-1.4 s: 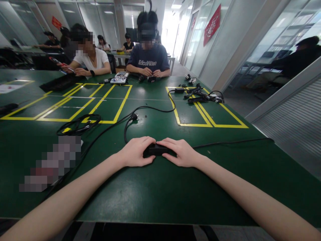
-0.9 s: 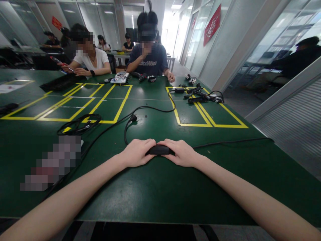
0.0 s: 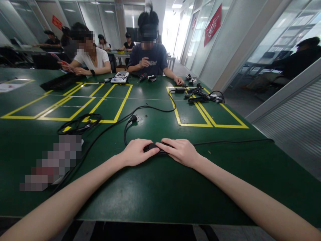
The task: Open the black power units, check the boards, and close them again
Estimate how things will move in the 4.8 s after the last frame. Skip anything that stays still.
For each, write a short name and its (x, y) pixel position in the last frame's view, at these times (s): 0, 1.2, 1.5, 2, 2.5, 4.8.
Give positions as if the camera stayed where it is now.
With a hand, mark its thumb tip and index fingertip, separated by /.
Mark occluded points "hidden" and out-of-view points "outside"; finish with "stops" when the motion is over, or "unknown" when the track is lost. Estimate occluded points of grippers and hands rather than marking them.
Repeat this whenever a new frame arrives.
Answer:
black power unit base shell: (157, 151) (157, 153) (158, 153) (175, 135) (224, 108) (229, 126)
black power unit cover: (155, 147) (156, 149) (158, 149) (175, 132) (224, 104) (229, 120)
left hand: (159, 148)/(151, 153) (157, 148)/(154, 149) (156, 147)/(155, 149) (149, 140)/(155, 132) (152, 148)/(155, 150) (152, 150)/(155, 150)
right hand: (166, 151)/(156, 145) (162, 156)/(153, 145) (162, 159)/(153, 147) (174, 138)/(169, 130) (223, 108)/(220, 108) (227, 121)/(228, 118)

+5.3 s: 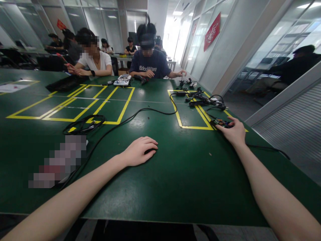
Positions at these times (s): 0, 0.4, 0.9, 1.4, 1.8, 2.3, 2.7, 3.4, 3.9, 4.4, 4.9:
black power unit base shell: (224, 128) (214, 129) (202, 129) (160, 165) (161, 166) (161, 164) (161, 164) (160, 160) (161, 156) stops
green circuit board with power cord: (224, 124) (215, 125) (203, 125) (160, 157) (162, 151) (159, 152) (159, 151) (159, 146) stops
left hand: (155, 151)/(158, 152) (155, 151)/(158, 152) (155, 151)/(158, 152) (162, 162)/(161, 151) (160, 161)/(162, 146) (160, 161)/(161, 145) (154, 149)/(155, 146) (151, 146)/(152, 146) (151, 144)/(152, 146) (152, 144)/(152, 145) (151, 141)/(151, 145)

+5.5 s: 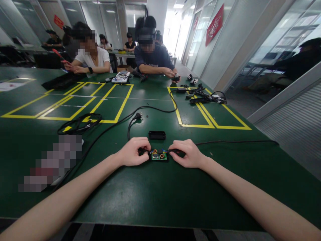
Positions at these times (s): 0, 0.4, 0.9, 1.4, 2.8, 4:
black power unit base shell: (159, 159) (158, 151) stops
green circuit board with power cord: (159, 155) (158, 148) stops
left hand: (146, 153)/(147, 155) (146, 148)/(148, 149) (146, 148)/(146, 150) (146, 147)/(146, 150) (149, 140)/(149, 139) (144, 137)/(149, 139)
right hand: (170, 152)/(169, 153) (169, 147)/(167, 147) (169, 148)/(167, 149) (167, 152)/(169, 151) (165, 141)/(167, 141) (169, 136)/(166, 136)

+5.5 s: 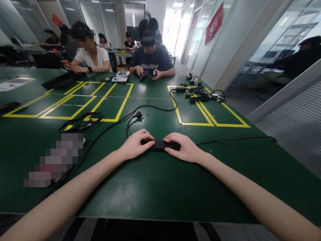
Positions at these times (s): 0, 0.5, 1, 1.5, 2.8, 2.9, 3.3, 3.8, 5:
black power unit base shell: (159, 148) (158, 149) (160, 150) (161, 150) (159, 150) (159, 150) (157, 147) (159, 148) (190, 122)
black power unit cover: (159, 144) (159, 145) (160, 146) (161, 148) (159, 147) (159, 147) (157, 144) (159, 145) (190, 119)
left hand: (154, 142)/(154, 143) (151, 152)/(156, 145) (152, 151)/(156, 147) (154, 151)/(157, 149) (159, 153)/(156, 146) (159, 154)/(157, 145) (161, 147)/(154, 149) (159, 152)/(154, 144) (157, 152)/(162, 146)
right hand: (165, 149)/(165, 145) (164, 153)/(163, 145) (162, 155)/(159, 146) (161, 155)/(160, 149) (163, 153)/(160, 145) (163, 152)/(159, 145) (168, 147)/(161, 143) (163, 150)/(159, 142) (187, 125)/(186, 113)

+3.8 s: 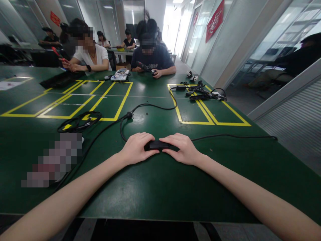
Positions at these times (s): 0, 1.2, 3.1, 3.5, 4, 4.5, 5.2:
black power unit base shell: (159, 147) (190, 121) hidden (226, 123) (226, 121) (205, 132) (163, 154)
black power unit cover: (159, 144) (190, 118) hidden hidden hidden hidden hidden
green circuit board with power cord: hidden hidden hidden (225, 120) (236, 116) (212, 126) (167, 145)
left hand: (159, 151)/(154, 144) (156, 152)/(161, 145) (156, 154)/(160, 149) (156, 154)/(160, 149) (156, 154)/(161, 149) (156, 154)/(161, 150) (159, 154)/(164, 139)
right hand: (163, 149)/(158, 141) (187, 124)/(186, 111) unknown

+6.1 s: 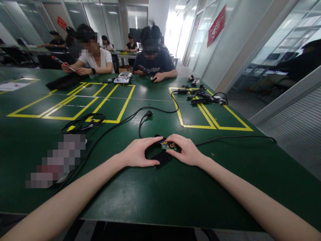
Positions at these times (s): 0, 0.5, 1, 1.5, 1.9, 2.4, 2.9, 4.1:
black power unit base shell: (161, 160) (164, 164) (163, 160) (164, 156) (161, 155) (163, 155) (163, 155) (161, 149)
green circuit board with power cord: (169, 145) (167, 148) (164, 148) (162, 146) stops
left hand: (158, 164)/(163, 138) (160, 166)/(164, 138) (154, 147)/(160, 143) (152, 145)/(156, 141) (152, 145)/(155, 142) (151, 143)/(154, 140) (149, 143)/(150, 144) (150, 148)/(151, 148)
right hand: (166, 150)/(164, 145) (165, 153)/(162, 147) (167, 152)/(162, 142) (169, 148)/(162, 141) (166, 148)/(160, 140) (171, 148)/(169, 143) (174, 145)/(173, 146) (172, 147)/(171, 148)

